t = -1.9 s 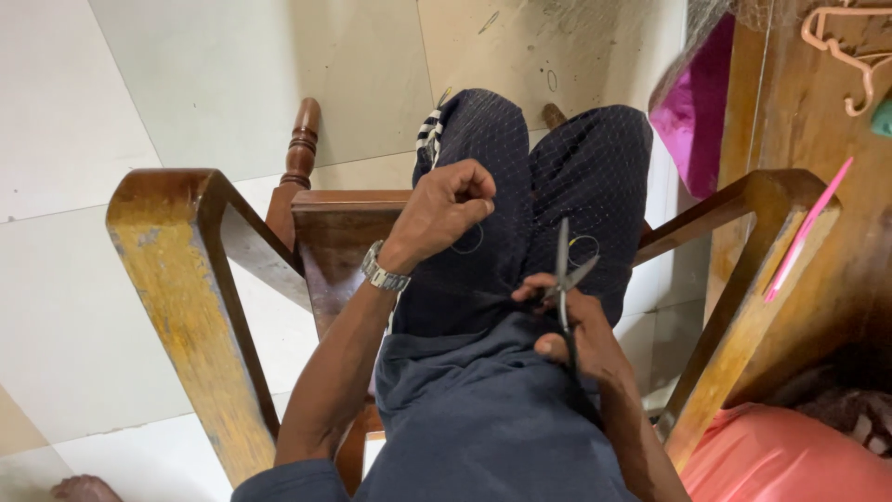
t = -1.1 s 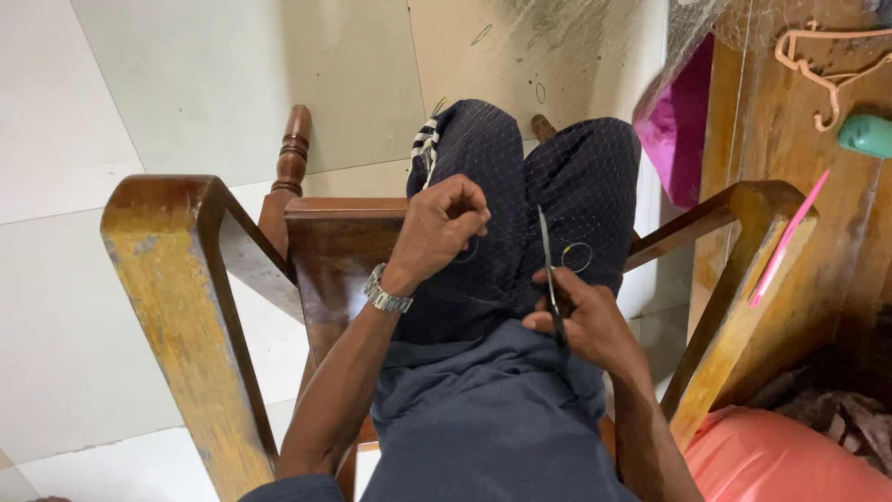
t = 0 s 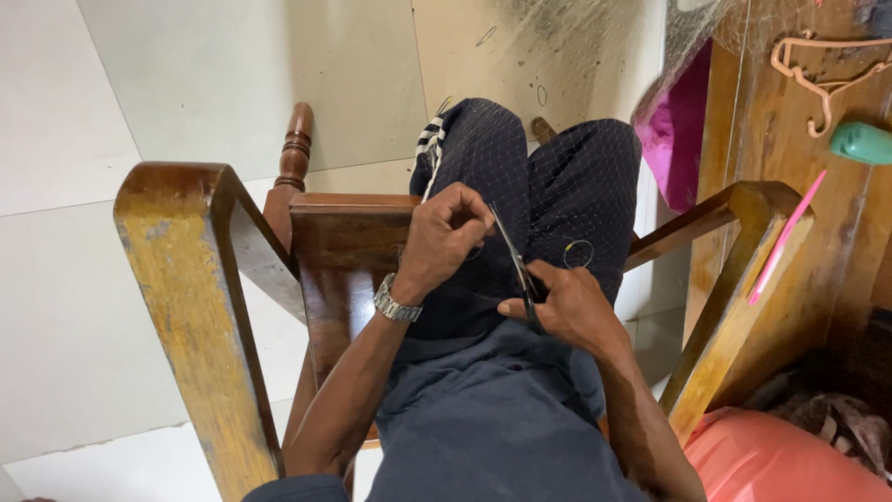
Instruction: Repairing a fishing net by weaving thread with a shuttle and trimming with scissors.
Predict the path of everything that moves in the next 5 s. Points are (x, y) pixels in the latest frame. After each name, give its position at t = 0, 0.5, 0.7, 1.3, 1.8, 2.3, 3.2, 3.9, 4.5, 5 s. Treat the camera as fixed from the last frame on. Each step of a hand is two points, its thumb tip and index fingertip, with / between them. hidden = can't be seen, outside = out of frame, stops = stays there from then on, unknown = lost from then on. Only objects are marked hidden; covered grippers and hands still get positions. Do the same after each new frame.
black-handled scissors: (520, 269) (539, 269) (535, 306) (526, 278) (522, 275) (519, 273) (530, 314) (505, 279) (506, 277) (569, 275)
left hand: (486, 221)/(486, 217) (484, 220)/(483, 218) (486, 221)/(486, 219) (489, 227)/(483, 230) (488, 226)/(481, 231) (488, 226)/(481, 231) (481, 226)/(472, 231) (482, 228)/(475, 240) (479, 224)/(473, 235) (489, 192)/(491, 184)
right hand: (501, 312)/(522, 286) (515, 311)/(524, 286) (533, 349)/(512, 324) (506, 324)/(526, 299) (500, 318)/(531, 298) (504, 312)/(532, 293) (522, 357)/(503, 333) (503, 307)/(480, 300) (511, 307)/(478, 295) (545, 315)/(537, 283)

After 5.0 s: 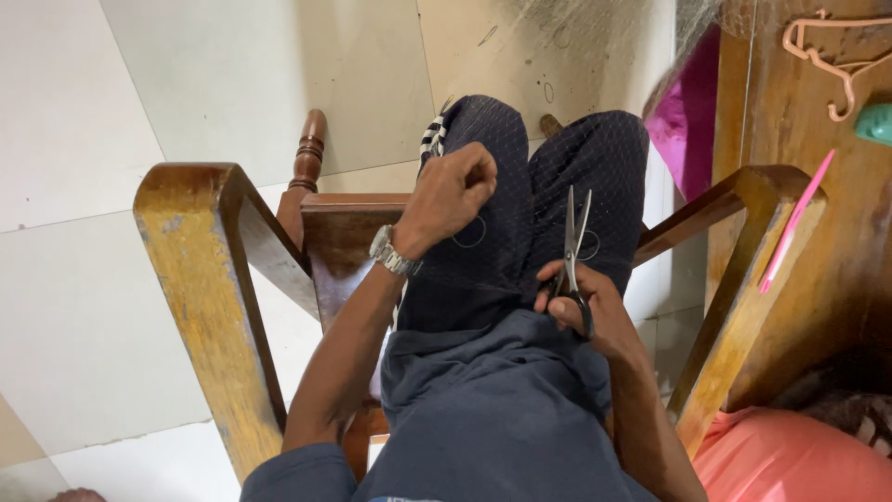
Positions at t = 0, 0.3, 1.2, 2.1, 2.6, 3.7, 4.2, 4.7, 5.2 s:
black-handled scissors: (570, 265) (563, 263) (527, 269) (526, 271) (527, 270) (543, 280) (531, 269) (476, 305) (479, 327)
fine translucent fishing net with rings: (557, 174) (555, 169) (562, 173) (571, 177) (575, 178) (564, 177) (563, 174) (561, 170) (568, 175)
left hand: (488, 185)/(489, 177) (453, 195)/(454, 185) (478, 200)/(486, 194) (480, 213)/(490, 200) (494, 226)/(497, 214) (472, 219)/(479, 211) (468, 200)/(470, 201) (476, 199)/(487, 200) (483, 224)/(484, 230)
right hand: (546, 304)/(539, 274) (528, 314)/(533, 269) (498, 314)/(504, 259) (502, 314)/(505, 260) (502, 316)/(506, 260) (520, 333)/(512, 283) (506, 322)/(503, 276) (457, 355)/(461, 274) (463, 382)/(459, 298)

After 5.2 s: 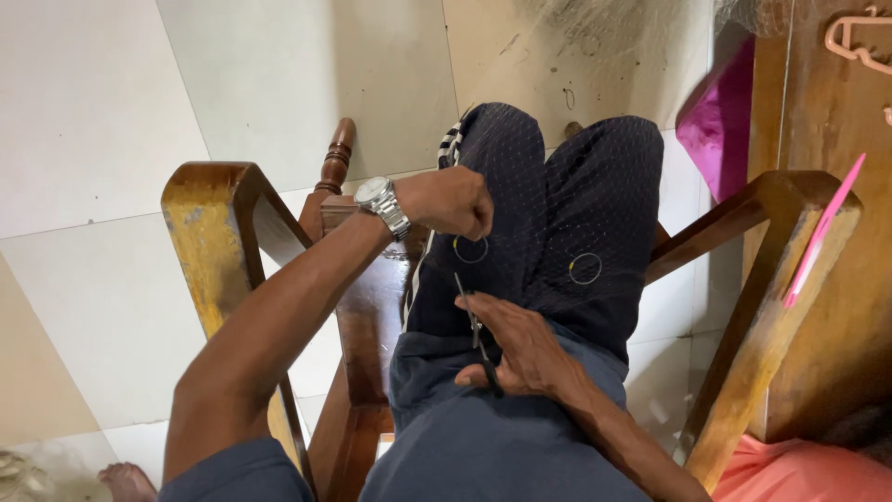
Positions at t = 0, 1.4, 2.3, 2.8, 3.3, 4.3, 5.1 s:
black-handled scissors: (475, 329) (536, 269) (492, 303) (480, 273) (486, 273) (475, 330) (472, 327)
fine translucent fishing net with rings: (571, 181) (565, 178) (557, 181) (552, 177) (552, 179) (550, 175) (543, 171)
left hand: (488, 229)/(491, 235) (470, 215)/(471, 221) (466, 215)/(472, 216) (466, 224)/(471, 223) (465, 218)/(471, 215) (482, 203)/(482, 197) (469, 226)/(482, 200)
right hand: (456, 383)/(457, 300) (512, 318)/(505, 260) (490, 332)/(461, 316) (473, 295)/(455, 290) (477, 298)/(465, 283) (456, 383)/(463, 304) (453, 378)/(456, 301)

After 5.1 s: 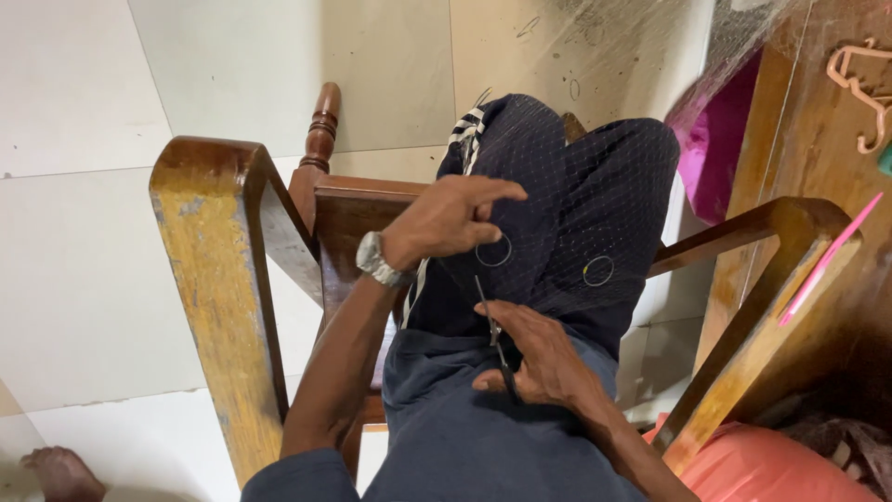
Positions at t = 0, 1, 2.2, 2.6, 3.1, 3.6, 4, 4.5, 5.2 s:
black-handled scissors: (495, 335) (552, 283) (473, 272) (472, 267) (522, 291) (500, 342) (501, 333) (498, 329) (500, 326)
fine translucent fishing net with rings: (585, 179) (571, 176) (552, 184) (549, 185) (566, 179) (574, 178) (579, 179) (584, 178) (590, 174)
left hand: (497, 229)/(515, 202) (466, 213)/(470, 215) (452, 220)/(456, 220) (451, 217)/(454, 219) (493, 190)/(491, 189) (493, 191)/(496, 187) (482, 233)/(489, 219) (486, 210)/(486, 211) (488, 234)/(498, 209)
right hand: (473, 386)/(479, 307) (515, 340)/(518, 273) (454, 302)/(454, 287) (452, 300)/(456, 284) (485, 344)/(498, 271) (478, 398)/(481, 321) (480, 387)/(485, 318) (478, 383)/(484, 313) (483, 380)/(485, 310)

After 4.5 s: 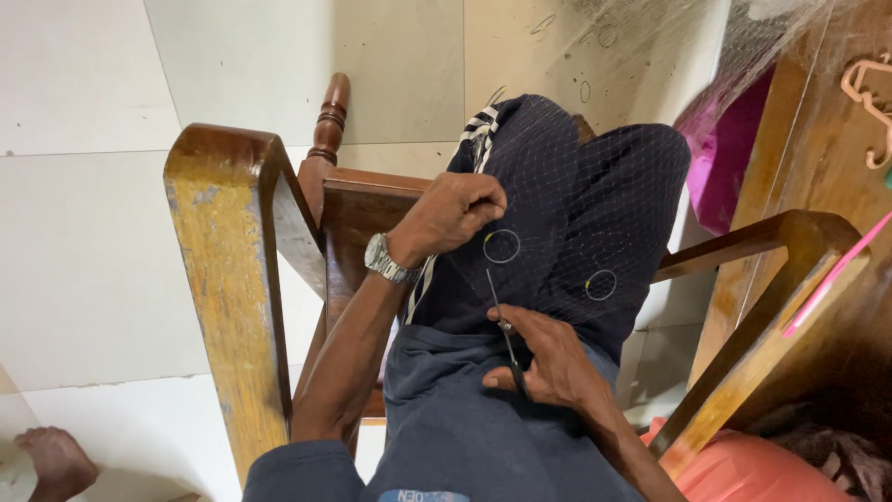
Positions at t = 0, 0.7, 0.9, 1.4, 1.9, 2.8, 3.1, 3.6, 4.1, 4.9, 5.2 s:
black-handled scissors: (505, 329) (507, 326) (507, 324) (564, 284) (592, 279) (469, 258) (463, 242) (465, 238) (488, 281) (463, 242) (558, 312)
fine translucent fishing net with rings: (599, 181) (604, 178) (604, 177) (599, 174) (577, 174) (576, 183) (581, 182) (585, 183) stops
left hand: (498, 209)/(498, 210) (499, 234)/(510, 209) (503, 232)/(506, 214) (487, 191)/(495, 186) (461, 190)/(463, 178) (456, 189)/(457, 180) (456, 192)/(455, 184) (460, 190)/(456, 184) (450, 186)/(446, 179) (448, 187)/(443, 183) (443, 214)/(438, 198)
right hand: (483, 382)/(491, 312) (488, 379)/(493, 309) (489, 379)/(494, 309) (528, 349)/(526, 281) (537, 340)/(550, 265) (451, 280)/(447, 272) (436, 264)/(441, 262) (434, 270)/(445, 263) (486, 304)/(468, 299) (448, 266)/(445, 262) (507, 362)/(515, 293)

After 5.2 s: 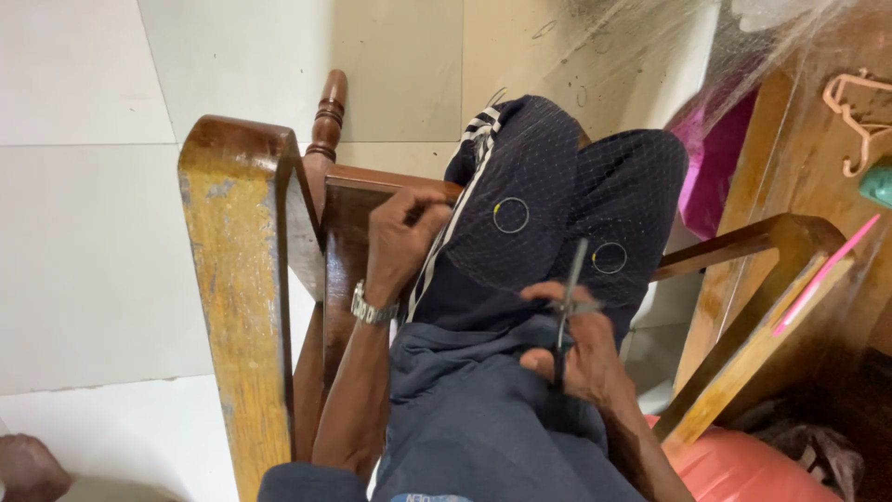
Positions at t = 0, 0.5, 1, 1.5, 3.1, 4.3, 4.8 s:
black-handled scissors: (567, 310) (540, 359) (571, 360) (580, 332) (600, 327) stops
fine translucent fishing net with rings: (598, 179) (604, 202) (621, 246) (609, 227) (633, 243) (617, 238) (616, 231)
left hand: (454, 212)/(449, 196) (492, 334)/(486, 330) (485, 355)/(477, 347) (518, 220)/(509, 211) unknown
right hand: (517, 359)/(523, 291) (520, 419)/(520, 347) (539, 414)/(538, 351) (545, 370)/(548, 319) (574, 369)/(563, 313) (564, 366)/(557, 311) (563, 364)/(557, 311)

